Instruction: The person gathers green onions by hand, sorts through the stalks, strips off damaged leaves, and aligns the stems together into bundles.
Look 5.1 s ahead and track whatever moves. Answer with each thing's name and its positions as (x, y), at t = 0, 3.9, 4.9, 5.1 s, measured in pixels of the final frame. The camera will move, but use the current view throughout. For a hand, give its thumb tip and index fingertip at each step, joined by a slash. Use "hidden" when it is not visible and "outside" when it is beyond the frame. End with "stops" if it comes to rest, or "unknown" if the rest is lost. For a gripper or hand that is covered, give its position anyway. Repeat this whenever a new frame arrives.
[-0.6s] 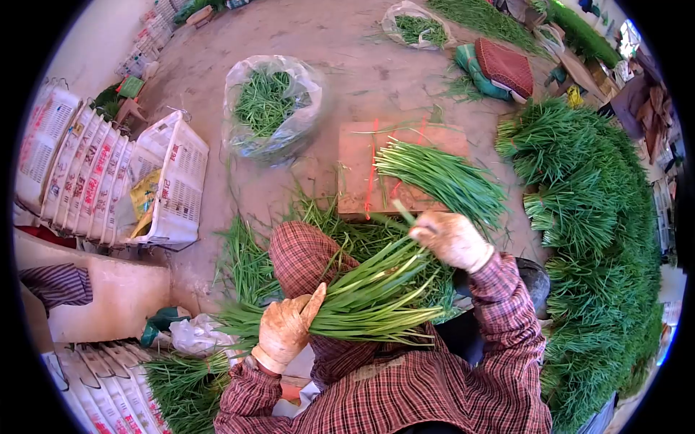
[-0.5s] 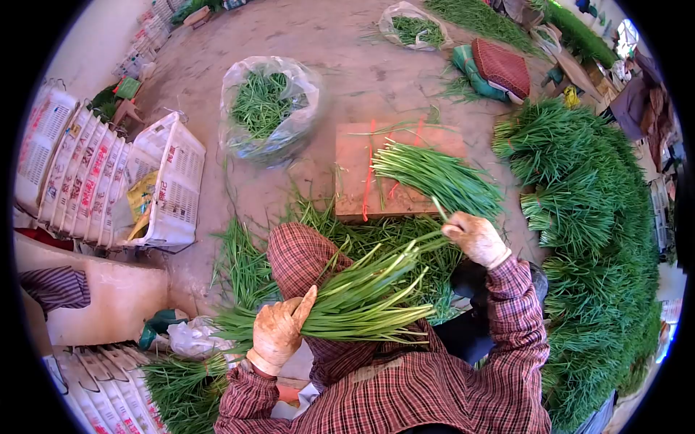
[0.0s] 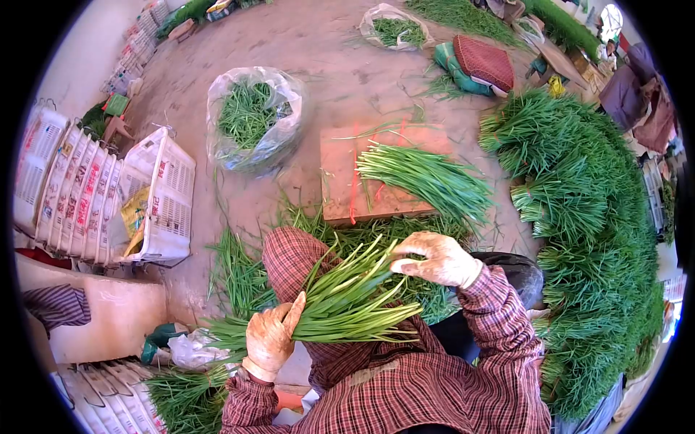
bunch of green onions: (331, 309) hidden (441, 234) (421, 254)
left hand: (284, 327)/(303, 294) (452, 294)/(458, 261) (446, 300)/(450, 271) (428, 306)/(432, 278)
right hand: (400, 267)/(398, 252) (430, 300)/(420, 293) (461, 233)/(448, 217) (448, 230)/(441, 220)

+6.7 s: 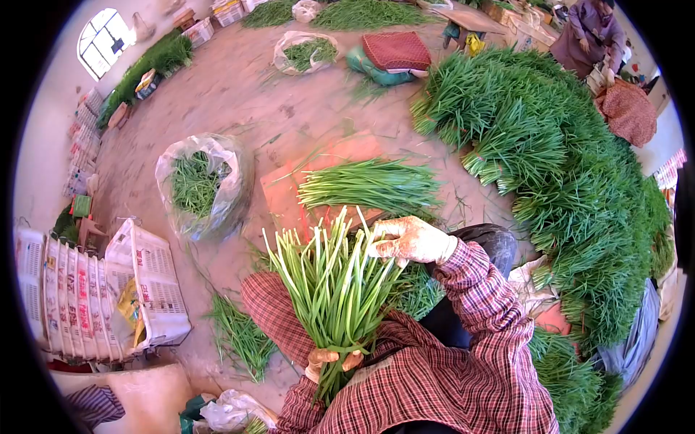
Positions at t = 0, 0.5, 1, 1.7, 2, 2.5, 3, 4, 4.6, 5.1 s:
bunch of green onions: (335, 295) (333, 295) (329, 295) (390, 277) (358, 274) (288, 246) (358, 276) (346, 307) (347, 298) (352, 305)
left hand: (330, 357)/(357, 350) (344, 356)/(358, 337) (353, 353)/(356, 323) (387, 313)/(384, 281) (381, 316)/(379, 286) (378, 323)/(378, 295) (367, 330)/(373, 311) (343, 302)/(349, 249) (357, 284)/(350, 251) (345, 292)/(341, 262)
right hand: (372, 252)/(373, 251) (424, 186)/(418, 186) (361, 258)/(359, 243) (362, 245)/(356, 239) (427, 172)/(420, 176) (379, 315)/(364, 279) (363, 279)/(349, 265) (353, 313)/(329, 289) (334, 272)/(335, 196) (321, 253)/(313, 210)

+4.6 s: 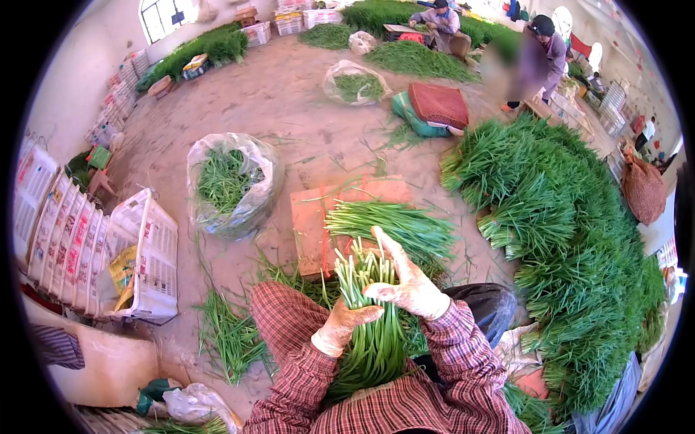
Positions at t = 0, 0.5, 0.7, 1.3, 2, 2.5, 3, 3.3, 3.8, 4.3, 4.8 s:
bunch of green onions: (369, 320) (371, 327) (373, 328) (371, 322) (391, 335) (386, 323) (372, 317) (379, 321) (381, 319) (375, 311) (353, 307)
left hand: (381, 309)/(377, 281) (364, 316)/(365, 289) (361, 318)/(366, 288) (373, 348)/(390, 315) (391, 362)/(400, 322) (382, 355)/(389, 319) (368, 337)/(376, 324) (379, 345)/(387, 315) (378, 348)/(380, 319) (371, 336)/(376, 313) (353, 319)/(374, 290)
right hand: (369, 294)/(380, 230) (361, 275)/(360, 237) (363, 264)/(354, 242) (383, 267)/(380, 234) (401, 299)/(399, 285) (401, 254)/(394, 251) (474, 287)/(475, 282) (407, 304)/(403, 284) (453, 228)/(452, 223) (414, 281)/(404, 259) (435, 257)/(419, 256)

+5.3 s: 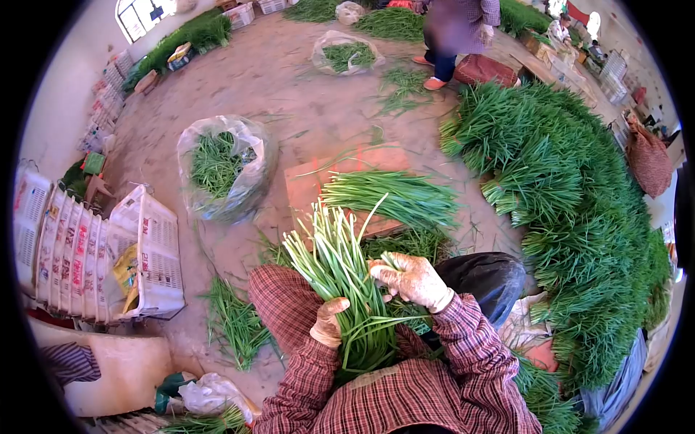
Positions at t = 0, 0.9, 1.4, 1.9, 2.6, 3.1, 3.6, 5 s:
bunch of green onions: (347, 288) (389, 293) (432, 294) (345, 264) (336, 286) (346, 273) (331, 271) (345, 274)
handful of green onions: (389, 304) (437, 275) (456, 255) (474, 285) (411, 314) (418, 277) (384, 280) (365, 284)
left hand: (347, 303)/(369, 268) (389, 330)/(430, 304) (367, 318)/(416, 304) (340, 302)/(381, 288) (330, 294)/(363, 272) (362, 285)/(361, 268) (346, 285)/(357, 266) (354, 301)/(351, 264)
right hand: (374, 273)/(372, 270) (419, 210)/(415, 209) (440, 223)/(437, 226) (491, 297)/(486, 294) (403, 278)/(387, 279) (415, 234)/(407, 222) (404, 228)/(405, 224) (339, 260)/(340, 242)

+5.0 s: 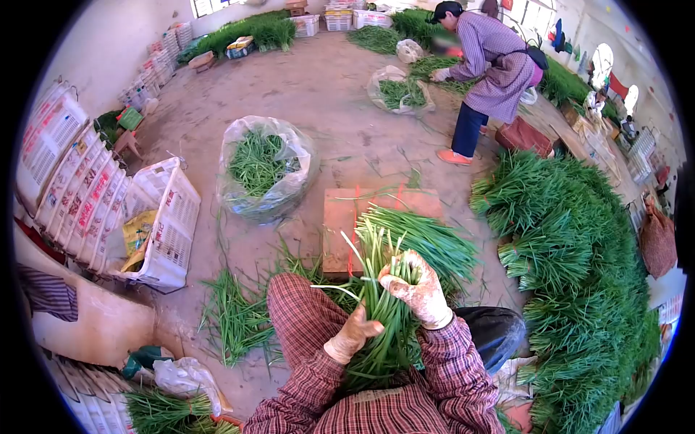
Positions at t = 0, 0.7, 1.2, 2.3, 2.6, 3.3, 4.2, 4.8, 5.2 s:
bunch of green onions: (377, 298) (357, 282) (344, 284) (373, 295) stops
handful of green onions: (402, 309) (391, 322) (403, 330) (403, 328) (404, 326) (415, 322) (408, 325) stops
left hand: (382, 324)/(381, 291) (368, 299)/(378, 289) (345, 282)/(352, 264) (377, 304)/(388, 288) (373, 299)/(390, 286) (391, 311)/(388, 291) (389, 307)/(388, 290) (391, 309)/(385, 289) (396, 310)/(387, 288)
right hand: (385, 283)/(388, 268) (393, 280)/(394, 277) (434, 289)/(433, 280) (391, 296)/(390, 289) (392, 295)/(393, 288) (416, 277)/(414, 262) (400, 286)/(398, 280) (402, 282)/(398, 272) (393, 290)/(395, 282)

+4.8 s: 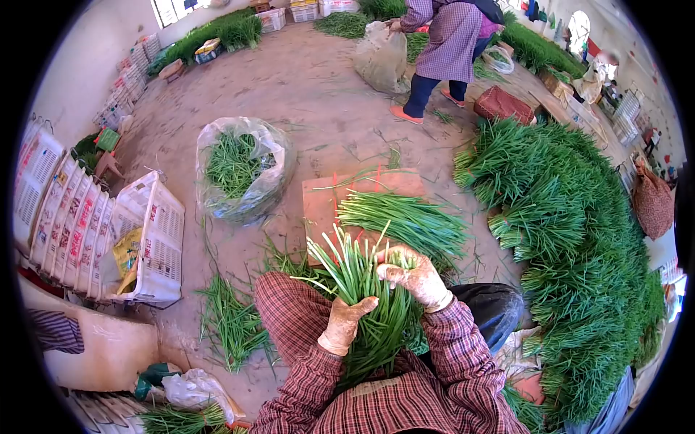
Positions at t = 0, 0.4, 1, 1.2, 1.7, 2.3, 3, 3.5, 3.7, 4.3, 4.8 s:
bunch of green onions: (359, 288) (359, 285) (361, 288) (359, 289) (353, 286) (343, 278) (351, 287) (352, 290) (350, 292) (354, 290) (324, 277)
handful of green onions: (393, 312) (392, 318) (396, 313) (392, 316) (385, 323) (407, 323) (396, 315) (392, 321) (391, 321) (395, 317) (465, 291)
left hand: (375, 300)/(369, 279) (381, 299)/(371, 276) (376, 298)/(371, 285) (377, 306)/(369, 283) (369, 293)/(370, 278) (348, 278)/(362, 267) (365, 294)/(371, 284) (369, 294)/(373, 290) (370, 295)/(373, 291) (372, 302)/(373, 288) (341, 279)/(342, 276)
right hand: (381, 270)/(378, 261) (374, 280)/(375, 271) (385, 268)/(387, 258) (380, 277)/(377, 251) (378, 286)/(372, 275) (405, 292)/(407, 279) (387, 274)/(388, 264) (378, 276)/(385, 252) (379, 277)/(383, 261) (387, 274)/(388, 265) (502, 268)/(499, 249)

